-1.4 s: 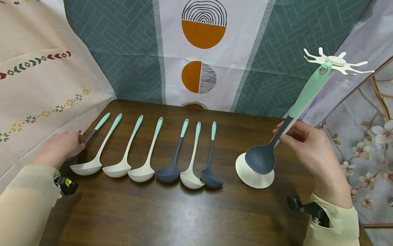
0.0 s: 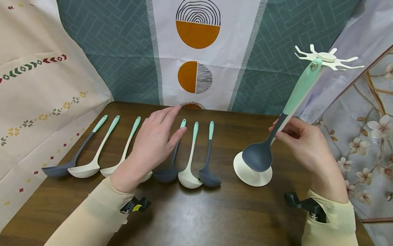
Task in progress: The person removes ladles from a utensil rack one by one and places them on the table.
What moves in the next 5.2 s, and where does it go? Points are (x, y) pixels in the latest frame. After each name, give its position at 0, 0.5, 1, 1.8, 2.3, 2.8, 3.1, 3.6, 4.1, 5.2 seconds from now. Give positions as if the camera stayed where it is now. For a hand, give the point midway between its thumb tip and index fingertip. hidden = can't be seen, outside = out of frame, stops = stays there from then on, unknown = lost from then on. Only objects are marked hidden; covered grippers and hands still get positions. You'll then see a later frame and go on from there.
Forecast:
dark gray ladle with mint green handle: (278, 124) (278, 124) (278, 124) (279, 124) (279, 125) (277, 124) (277, 125) (275, 126) (268, 129) (235, 140)
left hand: (180, 119) (219, 130) (253, 144) (271, 143) (271, 145) (268, 144) (267, 145) (265, 149) (259, 151) (232, 155)

